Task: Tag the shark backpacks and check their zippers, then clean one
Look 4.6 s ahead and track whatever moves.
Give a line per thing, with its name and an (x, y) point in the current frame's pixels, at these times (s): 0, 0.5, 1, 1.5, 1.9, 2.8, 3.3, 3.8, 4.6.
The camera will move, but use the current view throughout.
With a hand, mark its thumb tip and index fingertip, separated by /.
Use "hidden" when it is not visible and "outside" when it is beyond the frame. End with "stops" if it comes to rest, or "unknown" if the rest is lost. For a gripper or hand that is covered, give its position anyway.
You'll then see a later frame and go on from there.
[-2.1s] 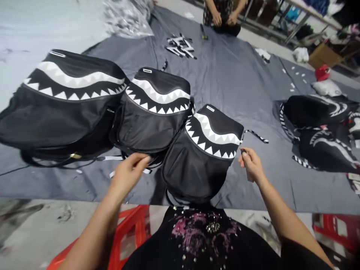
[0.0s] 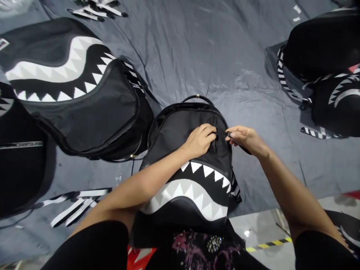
black shark-mouth backpack: (188, 169) (186, 164) (184, 165) (186, 161) (186, 156) (184, 153) (188, 151) (187, 150) (184, 154)
black-and-white zipper pull tag: (237, 143) (235, 130) (236, 138) (244, 140) (241, 139) (243, 127) (237, 128) (234, 133) (234, 135)
left hand: (210, 138)/(214, 140) (208, 131)/(209, 128) (211, 140)/(207, 143) (210, 145)/(209, 151) (208, 143)/(205, 148) (207, 142)/(205, 147) (208, 143)/(206, 147) stops
right hand: (228, 134)/(225, 132) (222, 130)/(220, 128) (222, 136)/(219, 134) (213, 148)/(213, 145) (212, 142)/(213, 139) (218, 142)/(215, 146) (213, 140)/(212, 141) stops

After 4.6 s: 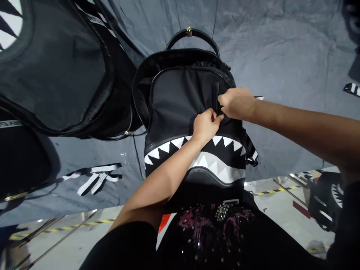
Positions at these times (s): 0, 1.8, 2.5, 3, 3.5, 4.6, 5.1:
black shark-mouth backpack: (51, 56) hidden (140, 159) (170, 159) (170, 159) (181, 132) (179, 133)
black-and-white zipper pull tag: hidden hidden (83, 180) outside (144, 200) (258, 117) (217, 104)

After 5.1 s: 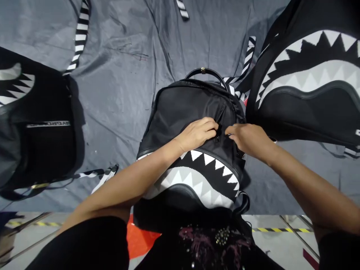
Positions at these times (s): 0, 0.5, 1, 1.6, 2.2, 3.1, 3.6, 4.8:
black shark-mouth backpack: (191, 154) (189, 149) (190, 148) (192, 145) (191, 144) (190, 144) (190, 144) (190, 149)
black-and-white zipper pull tag: (229, 136) (224, 132) (226, 130) (222, 132) (251, 128) (249, 140) (223, 129) (221, 130)
left hand: (213, 133)/(214, 136) (215, 133)/(215, 134) (212, 133)/(215, 133) (212, 133)/(212, 134) (205, 142)/(214, 137) (207, 141)/(212, 137) (211, 136)/(214, 138) (205, 143)/(214, 136)
right hand: (230, 136)/(225, 136) (219, 136)/(218, 132) (222, 134)/(221, 133) (219, 134)/(218, 132) (219, 131)/(219, 130) (218, 135)/(218, 135) (220, 131)/(217, 134) (216, 131)/(217, 130)

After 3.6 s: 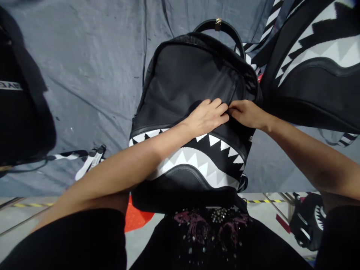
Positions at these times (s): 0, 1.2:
left hand: (221, 116)/(221, 120) (212, 125)/(223, 118)

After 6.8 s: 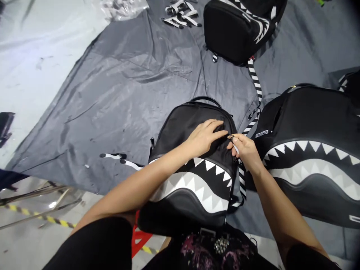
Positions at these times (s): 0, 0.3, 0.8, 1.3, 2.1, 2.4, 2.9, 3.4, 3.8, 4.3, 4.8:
black shark-mouth backpack: (190, 167) (190, 164) (190, 166) (188, 159) (187, 159) (189, 156) (189, 157) (188, 155) stops
black-and-white zipper pull tag: (234, 145) (234, 144) (227, 147) (218, 144) (219, 144) (216, 146) (217, 142) (238, 144) (240, 144) (240, 143) (236, 151)
left hand: (213, 137)/(224, 134) (217, 140)/(221, 139) (212, 151)/(214, 149) (210, 148)/(213, 145) (210, 145)/(210, 148) (210, 146)/(209, 148) (201, 151)/(209, 149) (204, 148)/(206, 147) (208, 148)/(209, 149) (208, 149)/(208, 152) (205, 150)/(207, 151)
right hand: (233, 137)/(230, 138) (230, 143)/(226, 141) (226, 148)/(222, 148) (214, 148)/(214, 143) (220, 145)/(218, 147) (215, 145)/(214, 147) (214, 146)/(213, 147) (214, 145)/(213, 146) (215, 145)/(213, 147) (214, 147)/(213, 149) (211, 149)/(210, 149)

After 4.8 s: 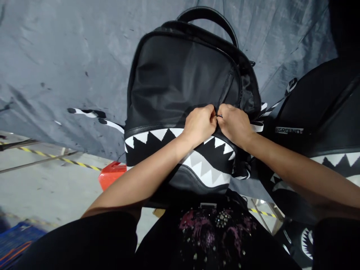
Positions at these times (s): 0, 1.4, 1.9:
black-and-white zipper pull tag: (258, 124) hidden (264, 91)
left hand: (213, 117)/(215, 119) (215, 114)/(214, 117) (219, 111)/(214, 114)

